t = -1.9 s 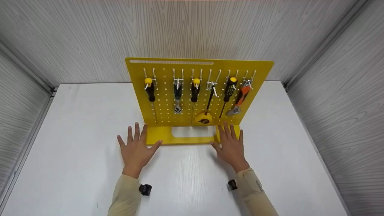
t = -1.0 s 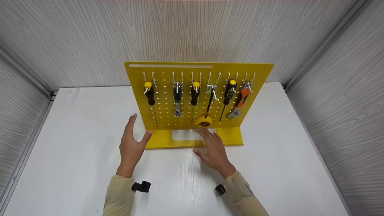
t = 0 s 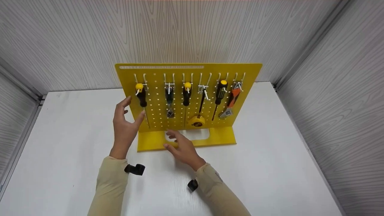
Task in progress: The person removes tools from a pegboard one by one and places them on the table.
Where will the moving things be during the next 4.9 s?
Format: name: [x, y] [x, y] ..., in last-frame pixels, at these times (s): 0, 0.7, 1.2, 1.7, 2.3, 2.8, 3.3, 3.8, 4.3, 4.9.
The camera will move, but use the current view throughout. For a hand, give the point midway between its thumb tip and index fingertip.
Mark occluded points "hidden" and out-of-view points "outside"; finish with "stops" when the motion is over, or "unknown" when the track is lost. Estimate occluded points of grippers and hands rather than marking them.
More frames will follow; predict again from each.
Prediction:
long black and yellow screwdriver: [143, 104] [143, 104] [143, 104] [143, 104] [143, 104] [144, 106] [144, 107] [144, 110] stops
left hand: [136, 102] [134, 96] [137, 96] [138, 93] [138, 93] [138, 94] [138, 95] [137, 98] stops
right hand: [163, 134] [151, 125] [149, 122] [147, 118] [147, 117] [146, 122] [148, 126] [148, 128] [147, 131] [147, 133]

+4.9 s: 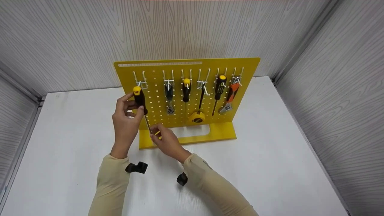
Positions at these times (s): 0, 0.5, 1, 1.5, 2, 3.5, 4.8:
long black and yellow screwdriver: [143, 110] [143, 113] [144, 118] [146, 121] [148, 124] [158, 141] [163, 152]
left hand: [136, 98] [135, 100] [135, 105] [135, 108] [133, 115] [142, 140] [147, 152]
right hand: [148, 131] [147, 132] [150, 134] [157, 135] [169, 132] [186, 134] [191, 145]

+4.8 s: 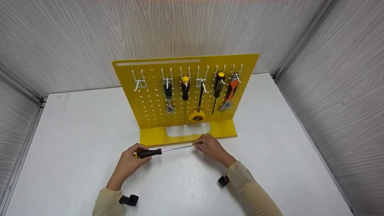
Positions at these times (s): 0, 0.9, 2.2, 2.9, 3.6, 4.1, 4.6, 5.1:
left hand: [148, 151] [148, 156] [148, 158] [143, 158] [140, 149] [138, 136] [141, 124] [148, 116]
right hand: [191, 143] [191, 149] [191, 149] [196, 148] [200, 140] [199, 134] [197, 131] [189, 128]

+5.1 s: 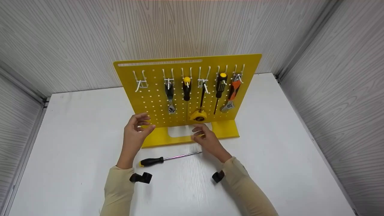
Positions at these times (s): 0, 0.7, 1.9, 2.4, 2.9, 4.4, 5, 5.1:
green-handled ratchet wrench: [170, 98] [170, 98] [170, 98] [170, 99] [170, 101] [175, 109] [174, 111] [175, 112]
left hand: [149, 117] [160, 106] [166, 92] [168, 92] [169, 94] [174, 103] [171, 106] [171, 106]
right hand: [190, 128] [181, 122] [173, 113] [172, 111] [172, 113] [176, 119] [179, 122] [178, 123]

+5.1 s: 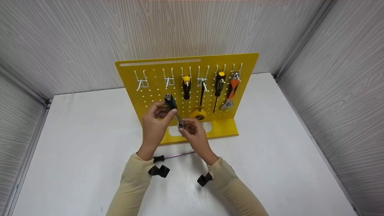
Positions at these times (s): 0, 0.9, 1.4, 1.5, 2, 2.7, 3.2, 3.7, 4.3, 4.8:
green-handled ratchet wrench: [175, 111] [166, 123] [166, 130] [165, 131] [166, 136] [167, 152] [169, 160] [168, 166] [168, 168] [168, 169]
left hand: [171, 105] [156, 115] [151, 124] [150, 126] [150, 134] [152, 151] [154, 161] [153, 166] [153, 170] [153, 171]
right hand: [179, 122] [178, 129] [182, 132] [182, 131] [183, 133] [183, 147] [185, 155] [184, 160] stops

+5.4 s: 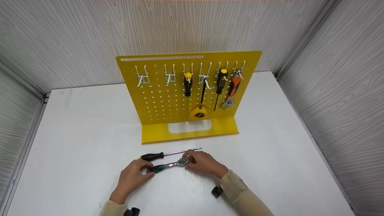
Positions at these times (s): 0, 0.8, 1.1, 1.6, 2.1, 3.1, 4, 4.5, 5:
green-handled ratchet wrench: [167, 166] [167, 164] [168, 164] [174, 156] stops
left hand: [151, 168] [149, 167] [150, 167] [154, 160] [161, 149] [173, 119] [180, 105] [183, 102] [183, 99]
right hand: [182, 159] [182, 158] [183, 158] [188, 152] [190, 142] [189, 122] [185, 114] [186, 113] [184, 117]

